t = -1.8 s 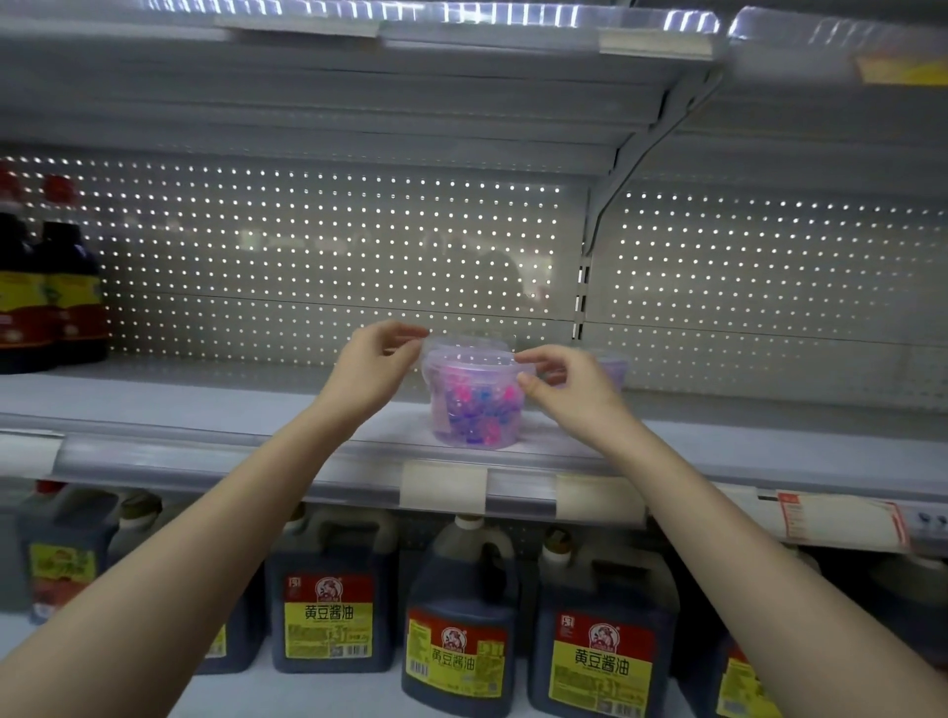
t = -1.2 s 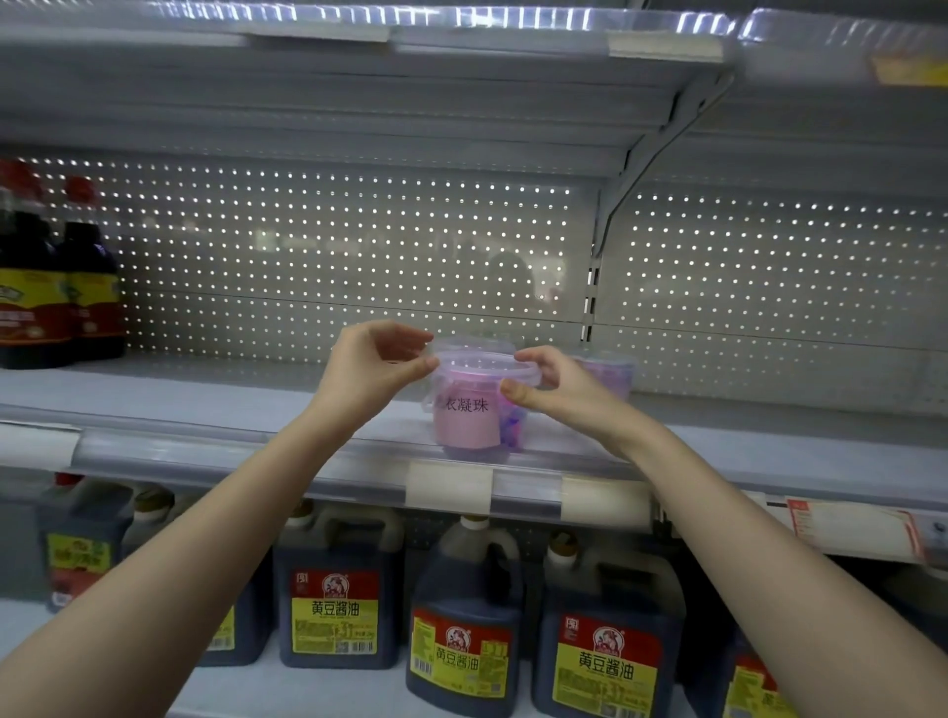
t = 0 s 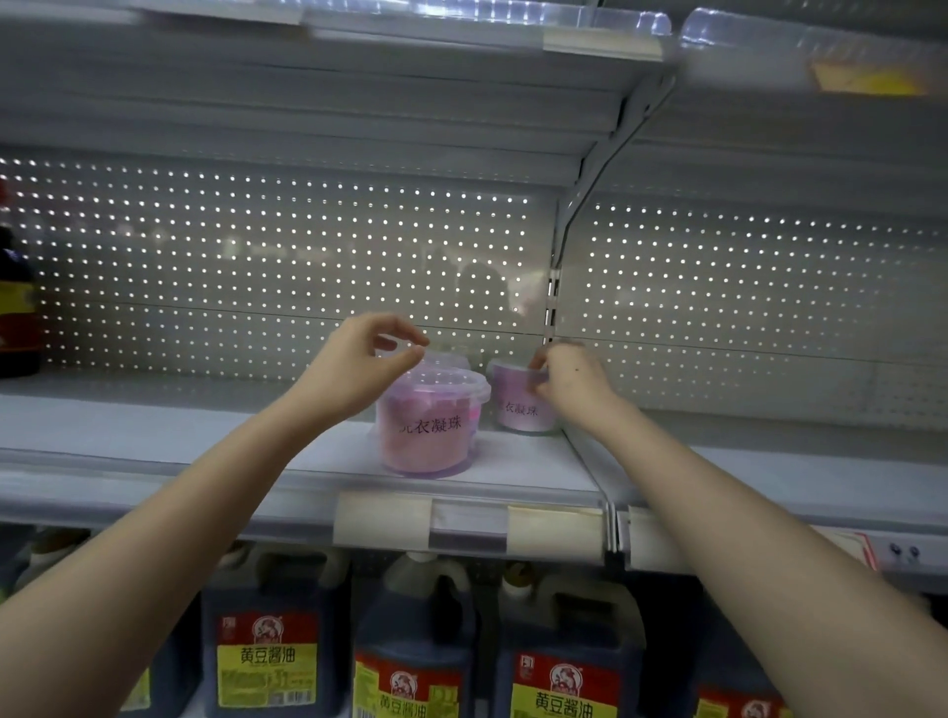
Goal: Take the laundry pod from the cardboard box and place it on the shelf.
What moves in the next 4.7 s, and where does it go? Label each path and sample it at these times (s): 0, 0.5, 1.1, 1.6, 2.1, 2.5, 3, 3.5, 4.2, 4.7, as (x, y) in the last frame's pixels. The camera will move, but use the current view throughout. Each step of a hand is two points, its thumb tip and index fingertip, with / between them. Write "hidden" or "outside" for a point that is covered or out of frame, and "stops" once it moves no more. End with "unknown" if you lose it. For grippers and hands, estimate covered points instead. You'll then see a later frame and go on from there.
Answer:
left hand: (421, 347)/(432, 344) (395, 338)/(408, 339) (762, 549)/(767, 532) outside outside outside outside outside outside outside
right hand: (541, 379)/(533, 370) (506, 399)/(526, 367) outside unknown

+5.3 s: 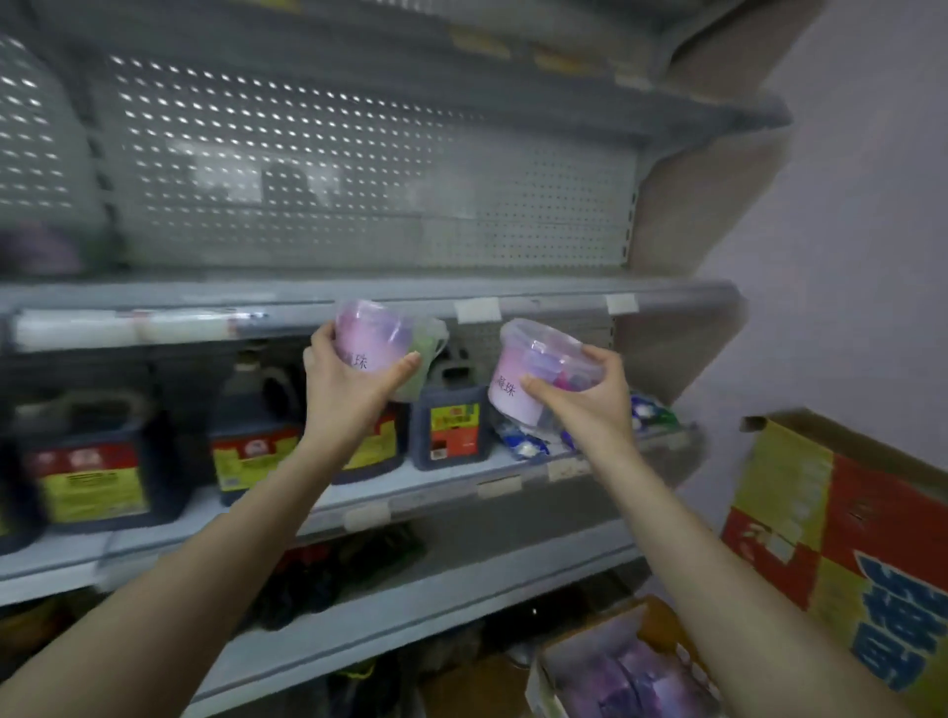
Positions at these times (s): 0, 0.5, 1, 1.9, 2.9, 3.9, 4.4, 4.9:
clear tub of green laundry pods: (388, 348) outside outside outside outside outside outside hidden
clear tub of pink and purple laundry pods: (542, 375) (239, 264) (44, 232) (20, 252) hidden hidden hidden hidden
left hand: (415, 355)/(347, 321) (37, 287)/outside outside outside outside outside (266, 356)/(261, 326) (558, 511)/(555, 482)
right hand: (527, 384)/(577, 349) (197, 267)/(267, 223) outside/(65, 188) (4, 248)/(55, 248) (72, 228)/(98, 201) (178, 289)/(199, 260) (416, 375)/(418, 347) (737, 567)/(725, 531)

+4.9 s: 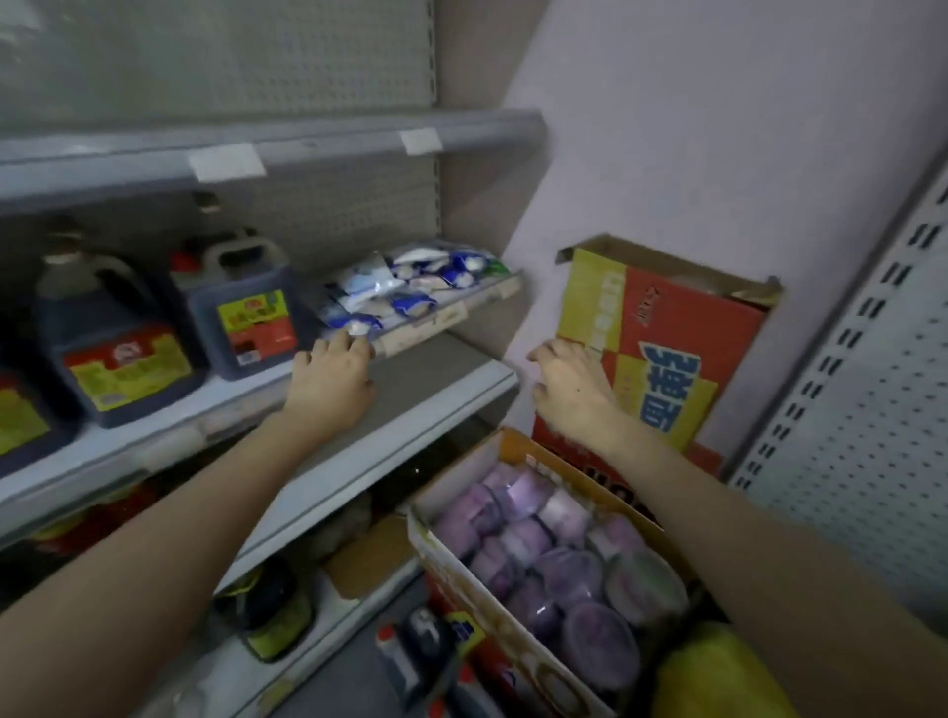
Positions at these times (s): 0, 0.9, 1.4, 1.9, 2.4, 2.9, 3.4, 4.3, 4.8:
clear tub of green laundry pods: (646, 586) (646, 586) (647, 581) (648, 565) (684, 561) (667, 448) (473, 287) outside outside
clear tub of green laundry pods: (613, 537) (613, 537) (613, 537) (621, 530) (633, 528) (588, 418) (319, 281) outside hidden
left hand: (372, 378)/(365, 350) (544, 525)/(545, 511) (602, 531)/(599, 516) (624, 555)/(608, 515) (637, 556)/(615, 511) (601, 443)/(562, 408) (366, 312)/(284, 281) unknown
right hand: (541, 380)/(531, 351) (647, 599)/(669, 604) (615, 581)/(670, 611) (620, 563)/(678, 579) (656, 560)/(714, 568) (641, 453)/(696, 445) (453, 305)/(497, 268) outside outside

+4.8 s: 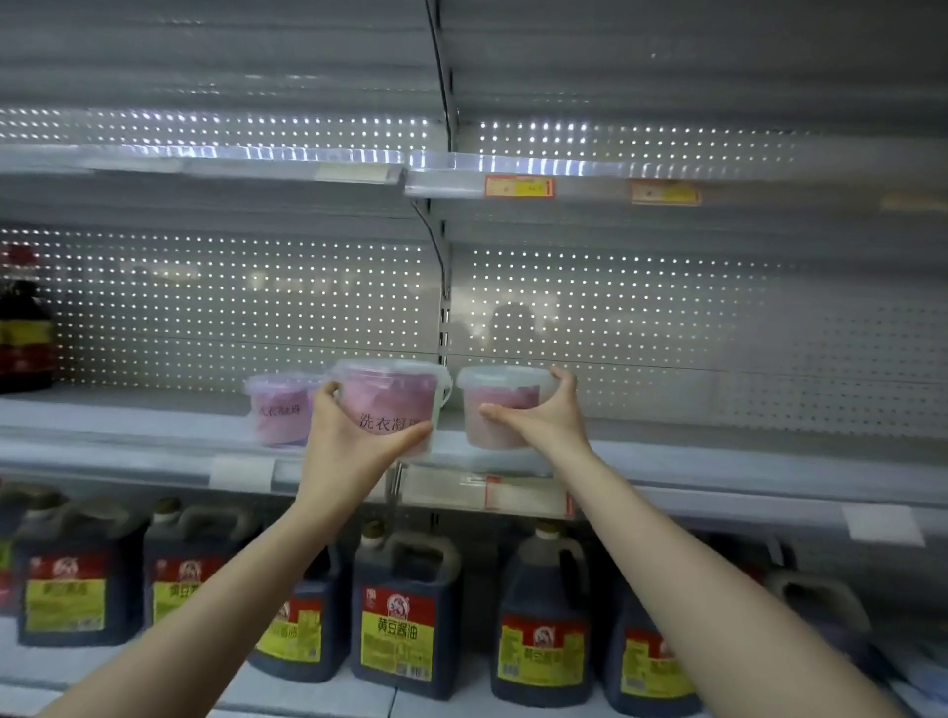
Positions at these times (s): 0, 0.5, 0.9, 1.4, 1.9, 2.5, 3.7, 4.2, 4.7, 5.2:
clear tub of green laundry pods: (504, 406) (480, 420) (476, 412) (467, 400) (466, 393) hidden hidden hidden hidden hidden
clear tub of green laundry pods: (390, 404) (394, 388) (409, 379) (403, 342) (408, 340) (474, 380) (461, 412) (450, 402) stops
left hand: (429, 426)/(348, 374) (428, 407)/(354, 360) (442, 397)/(369, 350) (432, 354)/(365, 320) (435, 352)/(372, 318) (501, 400)/(442, 359) (418, 427)/(419, 416) (400, 436)/(406, 427) (478, 453)/(485, 440) (721, 566)/(725, 549)
right hand: (484, 404)/(550, 364) (477, 432)/(508, 386) (471, 415)/(496, 387) (465, 404)/(485, 381) (465, 395)/(483, 377) (496, 389)/(505, 383) (469, 409)/(473, 388) (452, 400)/(460, 381) (561, 409)/(559, 389) (918, 586)/(893, 537)

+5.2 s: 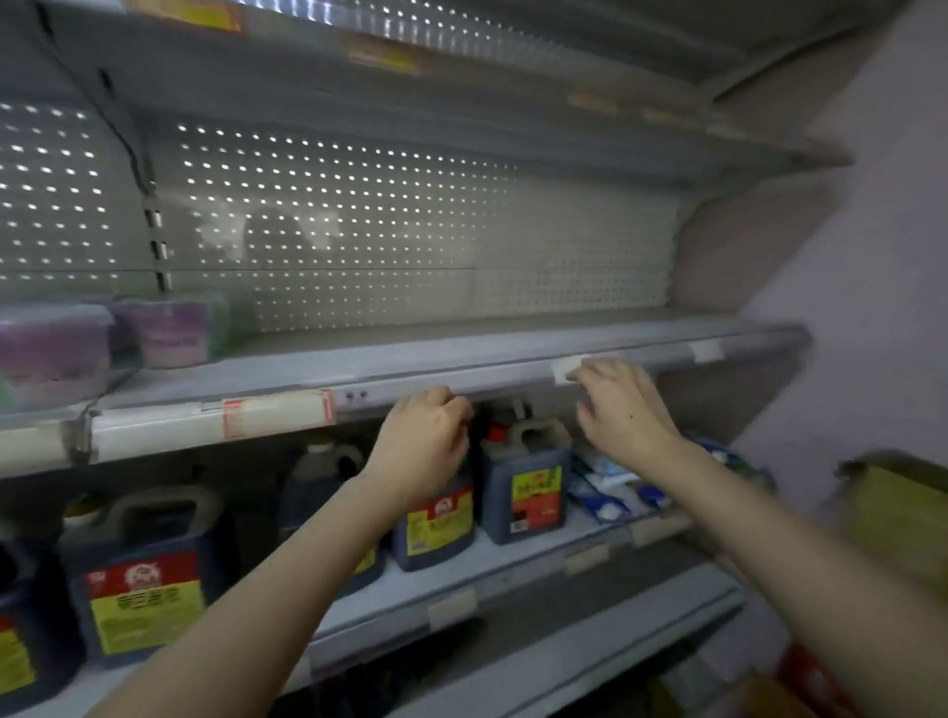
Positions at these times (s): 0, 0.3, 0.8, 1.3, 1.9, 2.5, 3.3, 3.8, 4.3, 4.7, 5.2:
clear tub of pink and purple laundry pods: hidden hidden outside outside outside outside outside outside outside outside (783, 701)
left hand: (460, 428)/(464, 414) (627, 498)/(622, 476) (883, 695)/(874, 655) outside outside outside outside outside outside outside outside/(761, 707)
right hand: (583, 404)/(572, 374) (832, 522)/(805, 480) outside outside outside outside outside outside outside outside outside

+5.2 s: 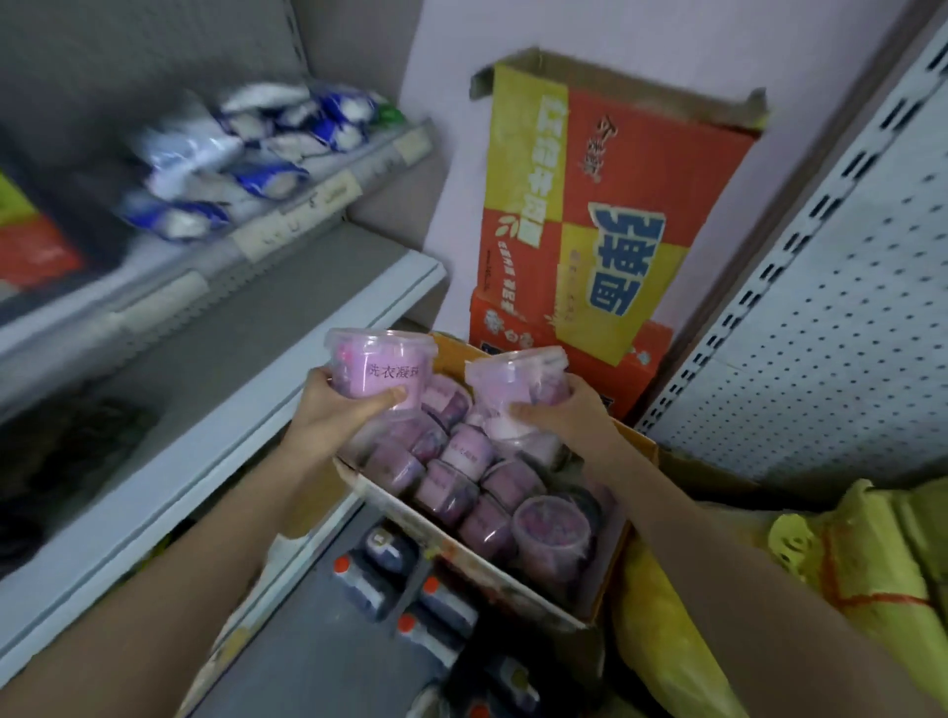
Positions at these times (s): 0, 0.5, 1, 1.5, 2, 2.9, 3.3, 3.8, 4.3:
clear tub of pink and purple laundry pods: (381, 369) outside hidden hidden hidden hidden hidden hidden hidden
clear tub of pink and purple laundry pods: (518, 389) (172, 198) hidden hidden hidden hidden hidden hidden hidden
left hand: (406, 396)/(369, 381) outside unknown
right hand: (501, 404)/(528, 387) (166, 242)/(216, 197) unknown

